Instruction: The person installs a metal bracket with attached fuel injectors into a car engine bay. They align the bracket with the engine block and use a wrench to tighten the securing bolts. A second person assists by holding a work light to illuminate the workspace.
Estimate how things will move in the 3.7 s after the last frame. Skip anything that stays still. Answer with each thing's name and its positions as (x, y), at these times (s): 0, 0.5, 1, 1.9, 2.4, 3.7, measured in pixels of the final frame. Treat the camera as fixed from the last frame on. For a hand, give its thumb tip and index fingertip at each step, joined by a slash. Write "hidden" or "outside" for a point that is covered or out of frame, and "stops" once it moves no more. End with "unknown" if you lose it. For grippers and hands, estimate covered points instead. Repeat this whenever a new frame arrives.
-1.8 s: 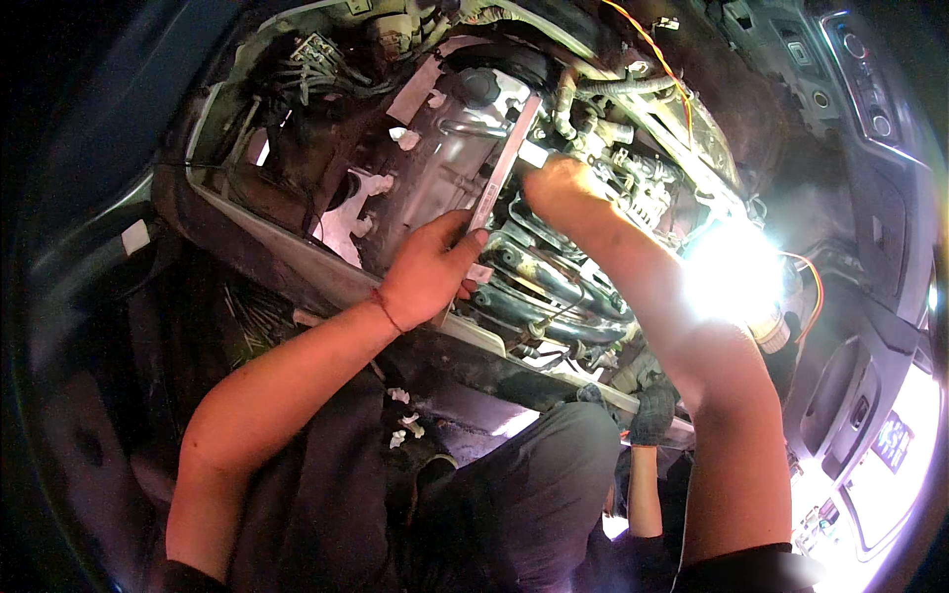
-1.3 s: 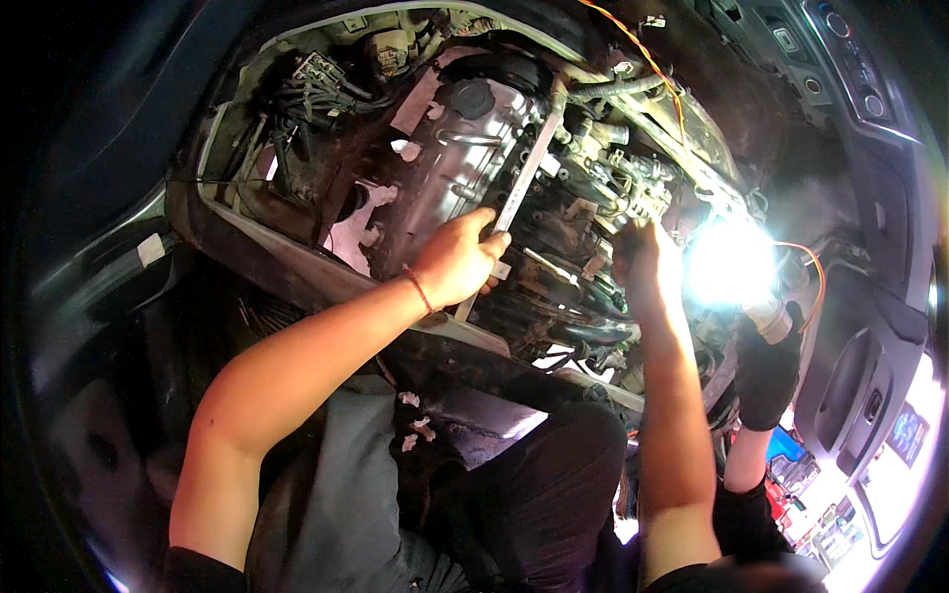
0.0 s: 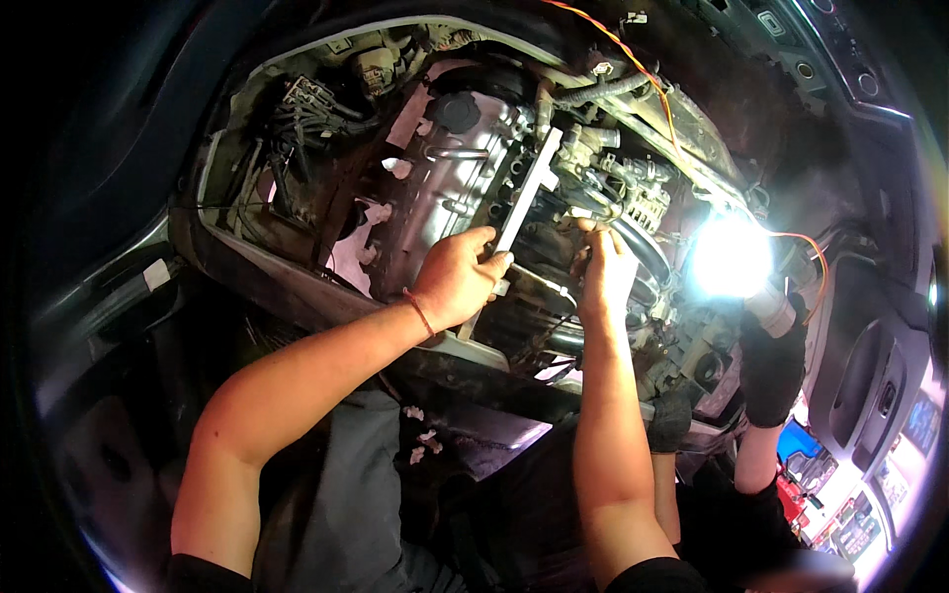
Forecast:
metal fuel rail with injectors: (516, 219) (518, 221) (521, 235) (502, 231) (485, 232) (505, 238)
left hand: (511, 257)/(503, 244) (508, 264)/(498, 248) (515, 265)/(500, 245) (499, 268)/(491, 249) (484, 264)/(479, 246) (496, 282)/(493, 261)
right hand: (601, 224)/(582, 224) (598, 230)/(582, 222) (599, 231)/(586, 220) (591, 216)/(575, 219) (585, 216)/(571, 212) (524, 220)/(531, 241)

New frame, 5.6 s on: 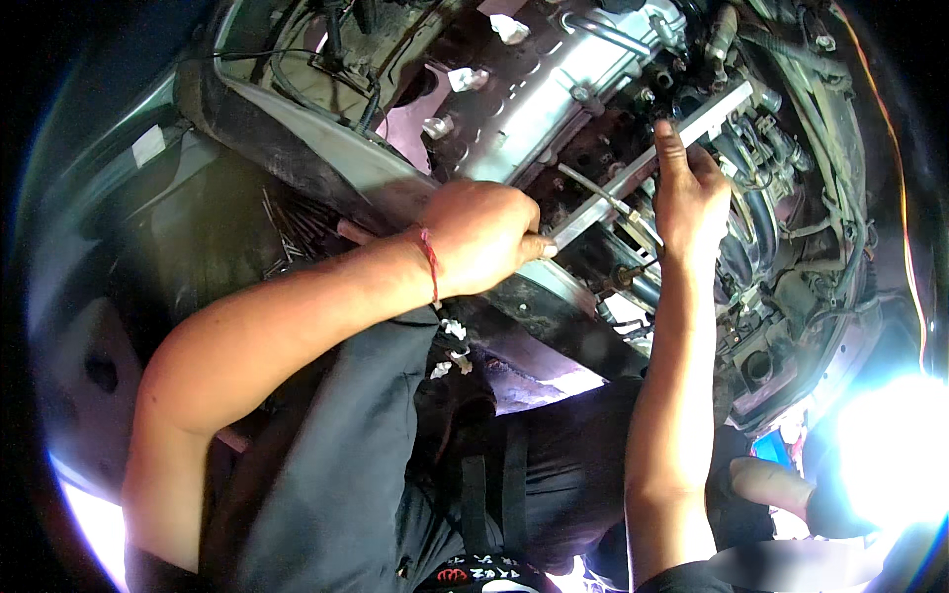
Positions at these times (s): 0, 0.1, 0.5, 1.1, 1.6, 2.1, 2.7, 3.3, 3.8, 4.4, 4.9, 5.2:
metal fuel rail with injectors: (635, 172) (634, 170) (622, 160) (623, 154) (633, 153) (642, 157) (615, 136) (612, 131) (608, 128) (593, 112) (589, 98) (590, 104)
left hand: (545, 249)/(520, 240) (545, 247)/(519, 239) (539, 234)/(516, 227) (537, 244)/(505, 234) (540, 256)/(528, 221) (560, 256)/(573, 210) (538, 259)/(553, 214) (540, 265)/(550, 217) (529, 264)/(551, 214) (524, 255)/(547, 205) (532, 251)/(554, 194) (534, 250)/(552, 194)
right hand: (661, 124)/(662, 155) (660, 121)/(662, 149) (643, 113)/(654, 137) (639, 117)/(637, 141) (644, 123)/(638, 142) (659, 132)/(643, 152) (707, 144)/(674, 150) (710, 150)/(677, 152) (702, 152)/(669, 157) stops

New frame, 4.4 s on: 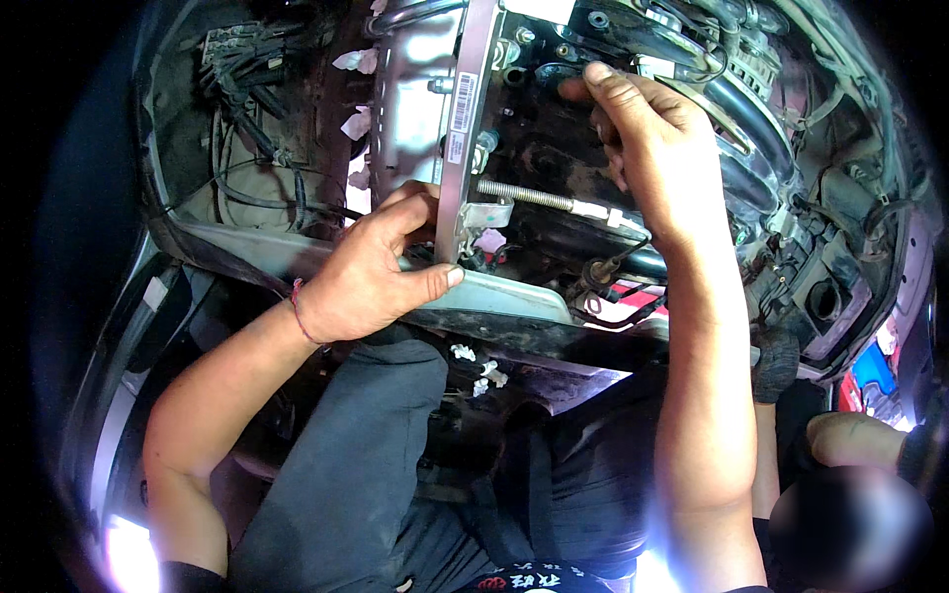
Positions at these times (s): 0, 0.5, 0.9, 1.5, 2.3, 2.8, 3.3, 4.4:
metal fuel rail with injectors: (467, 95) (447, 87) (449, 93) (458, 80) (485, 60) (485, 67) (480, 59) (463, 84)
left hand: (456, 281)/(469, 216) (456, 276)/(467, 203) (455, 276)/(464, 204) (457, 251)/(467, 198) (468, 234)/(472, 194) (462, 237)/(456, 208) (467, 242)/(467, 212) (497, 244)/(505, 195)
right hand: (597, 72)/(576, 99) (594, 74)/(576, 94) (589, 73)/(574, 93) (762, 281)/(753, 239) (781, 460)/(778, 439) (779, 471)/(787, 466) (742, 416)/(748, 414) (515, 262)/(547, 233)

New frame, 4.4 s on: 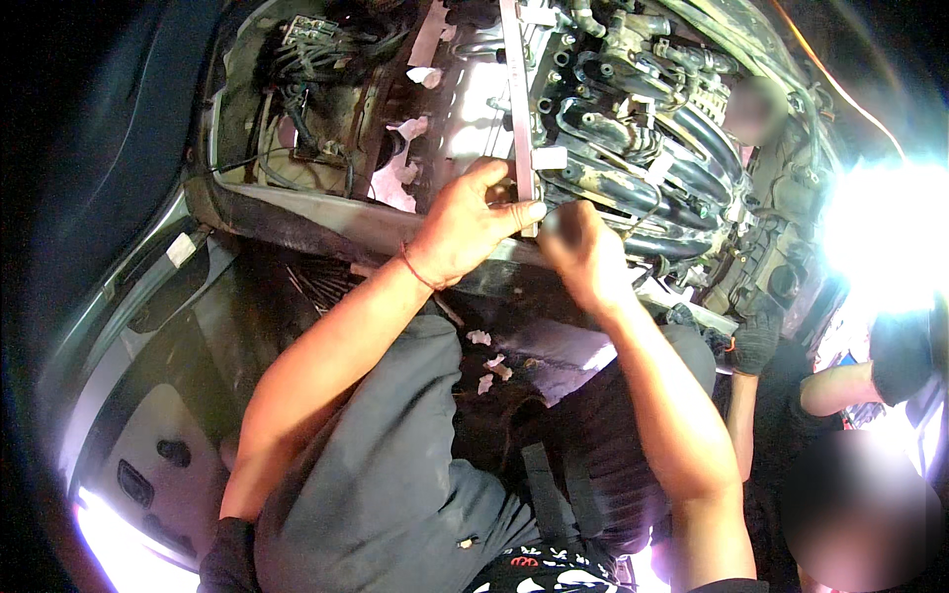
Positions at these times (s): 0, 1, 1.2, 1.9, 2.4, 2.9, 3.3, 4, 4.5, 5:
metal fuel rail with injectors: (519, 101) (507, 109) (490, 111) (468, 108) (473, 107) (461, 110) (369, 45) (433, 78) (443, 86) (403, 109)
black fuel hose with connector: hidden (563, 220) (547, 227) (549, 232) (554, 226) (558, 231) (581, 233) (552, 238) (674, 273) (656, 284)
left hand: (535, 215)/(539, 183) (547, 213)/(551, 170) (538, 208)/(547, 168) (536, 207)/(539, 174) (535, 207)/(539, 174) (531, 207)/(536, 181) (450, 142)/(453, 117) (481, 197)/(480, 155) (486, 196)/(486, 169) (456, 218)/(444, 193)
right hand: (539, 238)/(561, 220) (549, 223)/(578, 216) (542, 226)/(569, 223) (545, 237)/(567, 225) (543, 233)/(565, 216) (544, 238)/(566, 219) (564, 243)/(580, 222) (560, 247)/(556, 242) (689, 282)/(683, 285) (661, 293)/(664, 299)

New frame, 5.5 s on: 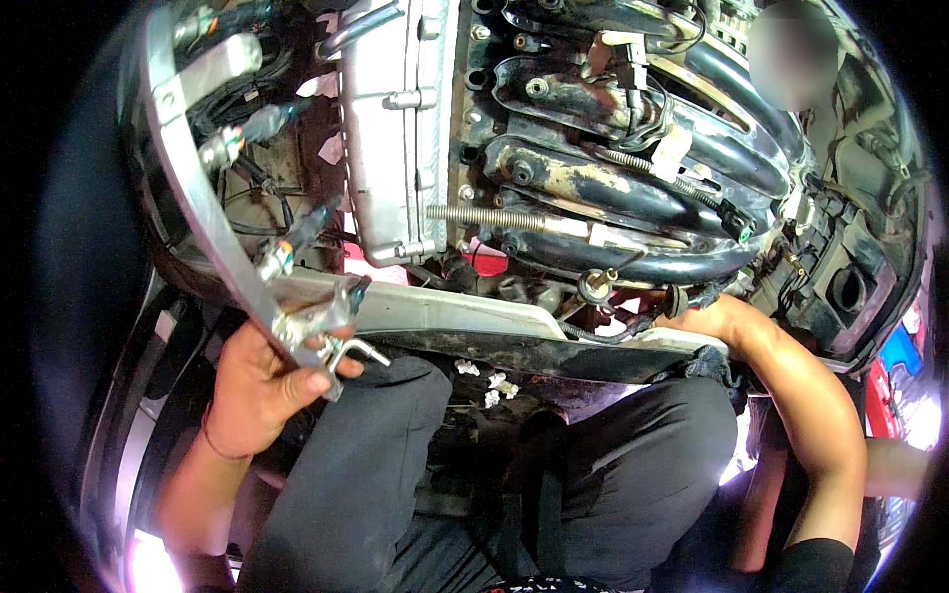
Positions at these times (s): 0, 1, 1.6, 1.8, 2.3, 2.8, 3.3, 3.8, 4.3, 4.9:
metal fuel rail with injectors: (205, 215) (176, 270) (176, 278) (164, 283) (155, 287) (144, 278) (161, 266) (157, 283) (142, 357) (156, 347)
left hand: (326, 377)/(323, 308) (313, 421)/(315, 379) (325, 443)/(326, 398) (322, 443)/(322, 404) (321, 449)/(326, 414) (321, 445)/(336, 412) (327, 439)/(338, 410) (315, 439)/(326, 411) (303, 466)/(286, 414) (310, 467)/(288, 408)
right hand: (639, 325)/(618, 296) (617, 319)/(600, 289) (600, 318)/(580, 290) (601, 318)/(581, 292) (598, 324)/(578, 299) (589, 328)/(570, 304) (594, 329)/(576, 307) (596, 330)/(579, 310) (589, 326)/(573, 307) (600, 330)/(585, 312)

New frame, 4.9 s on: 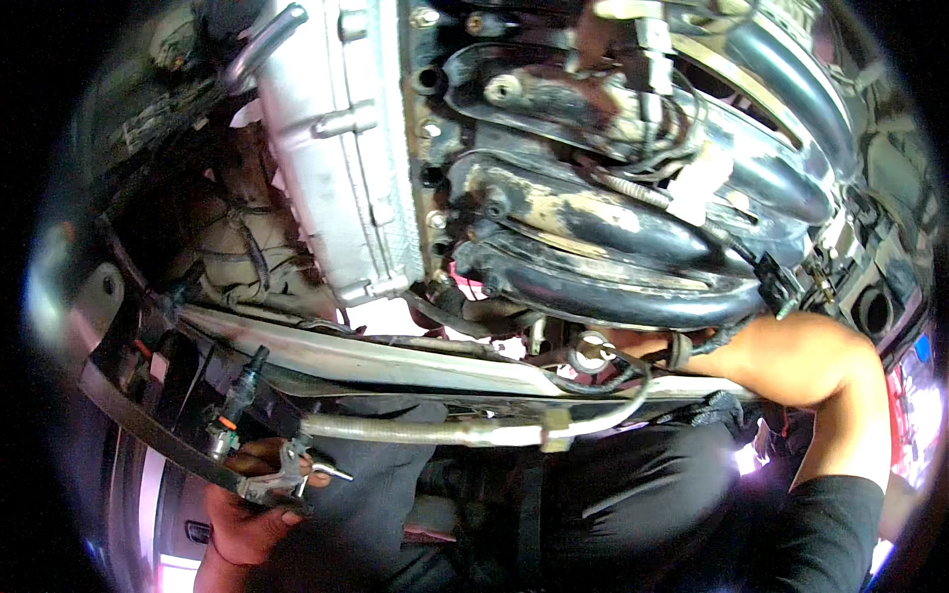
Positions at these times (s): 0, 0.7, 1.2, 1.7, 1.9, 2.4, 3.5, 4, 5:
metal fuel rail with injectors: (141, 423) (189, 421) (163, 398) (154, 419) (154, 406) (153, 444) (142, 428) (181, 449) (176, 428)
left hand: (300, 519)/(274, 460) (274, 491)/(251, 424) (312, 509)/(320, 472) (302, 513)/(284, 440) (284, 506)/(260, 421) (294, 524)/(262, 437) (233, 508)/(215, 389) (258, 516)/(244, 424) (254, 496)/(231, 377)
right hand: (602, 352)/(586, 330) (622, 331)/(610, 321) (634, 337)/(621, 317) (671, 354)/(667, 342) (719, 352)/(720, 351) (816, 326)/(809, 318) (413, 468)/(427, 456) (815, 335)/(814, 324) (809, 324)/(804, 313)

